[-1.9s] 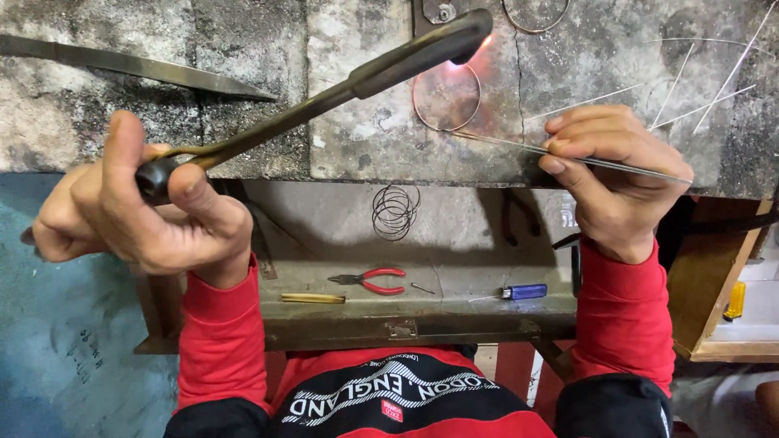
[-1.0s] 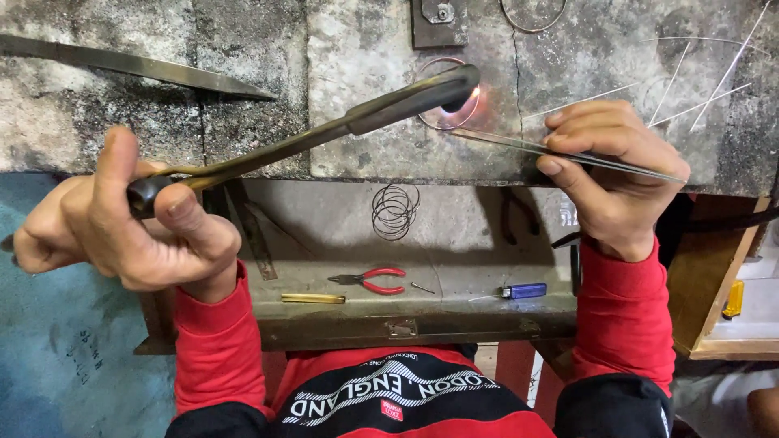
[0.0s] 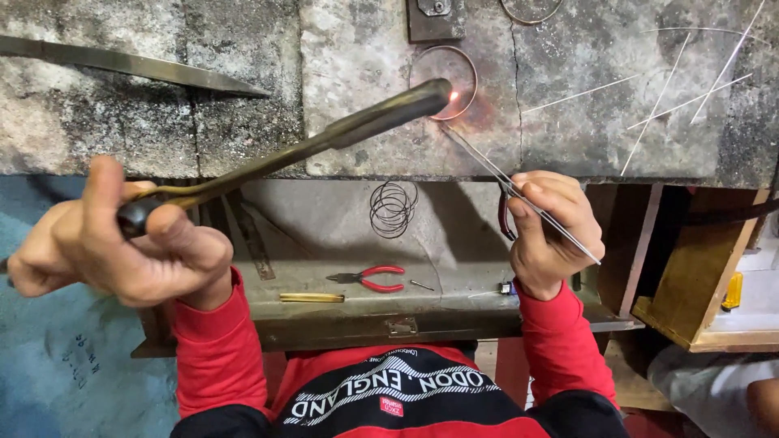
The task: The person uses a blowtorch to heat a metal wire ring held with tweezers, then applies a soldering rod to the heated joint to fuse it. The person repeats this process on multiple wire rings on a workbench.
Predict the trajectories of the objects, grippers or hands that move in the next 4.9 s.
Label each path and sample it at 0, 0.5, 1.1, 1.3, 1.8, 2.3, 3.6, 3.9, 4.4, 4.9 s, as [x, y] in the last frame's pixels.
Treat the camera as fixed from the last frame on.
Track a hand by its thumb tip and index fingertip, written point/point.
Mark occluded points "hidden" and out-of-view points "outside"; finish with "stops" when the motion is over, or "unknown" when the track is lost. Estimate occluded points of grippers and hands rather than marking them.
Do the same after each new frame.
brass blowtorch: [270, 163] [305, 158] [304, 157] [305, 158] [279, 169] [268, 167] [316, 156] [313, 148] [308, 152] [287, 160]
left hand: [163, 225]/[109, 161] [214, 205]/[170, 155] [216, 203]/[172, 158] [217, 203]/[172, 158] [166, 228]/[114, 166] [151, 229]/[95, 162] [219, 207]/[174, 154] [204, 208]/[152, 150] [198, 215]/[148, 153] [169, 225]/[127, 163]

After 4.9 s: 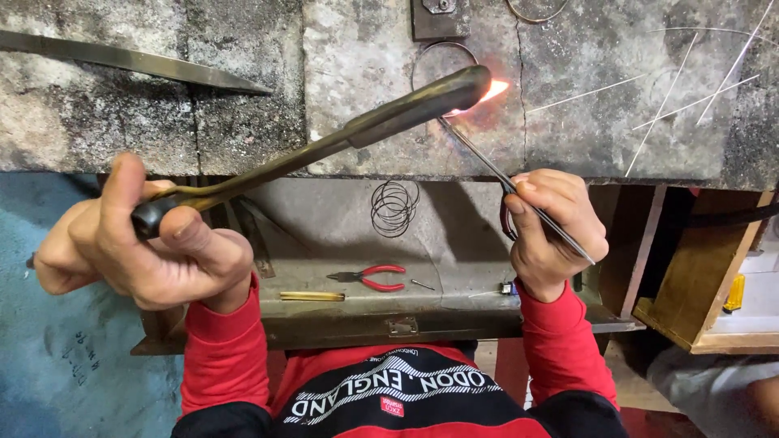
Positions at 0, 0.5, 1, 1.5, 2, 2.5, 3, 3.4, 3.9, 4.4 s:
brass blowtorch: [290, 159] [268, 166] [260, 170] [237, 160] [228, 146] [259, 92] [312, 111] [301, 136] [275, 154] [244, 159]
long steel tweezers: [517, 191] [518, 190] [518, 191] [519, 192] [519, 191] [522, 195] [554, 187] [565, 181] [571, 173] [569, 171]
left hand: [171, 224]/[128, 161] [154, 233]/[105, 166] [140, 235]/[94, 166] [118, 231]/[64, 167] [114, 219]/[58, 159] [161, 165]/[104, 102] [200, 171]/[152, 106] [183, 195]/[140, 128] [153, 220]/[109, 152] [116, 224]/[72, 159]
right hand: [514, 197]/[522, 191] [514, 196]/[523, 191] [515, 198]/[524, 193] [515, 197]/[524, 194] [514, 195]/[524, 193] [512, 201]/[527, 189] [554, 198]/[569, 185] [569, 194]/[583, 182] [578, 185]/[592, 171] [574, 180]/[589, 168]

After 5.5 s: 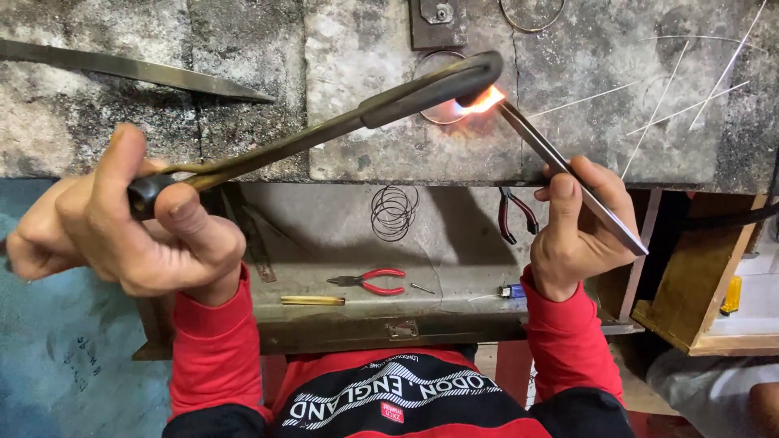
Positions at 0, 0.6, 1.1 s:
brass blowtorch: [298, 142] [137, 109] [127, 100]
long steel tweezers: [572, 178] [567, 159] [568, 180]
metal wire ring: [446, 88] [445, 103] [456, 100]
left hand: [175, 200]/[136, 134] [35, 203]/outside [29, 199]/outside
right hand: [568, 178]/[581, 165] [560, 154]/[570, 149] [562, 186]/[576, 177]

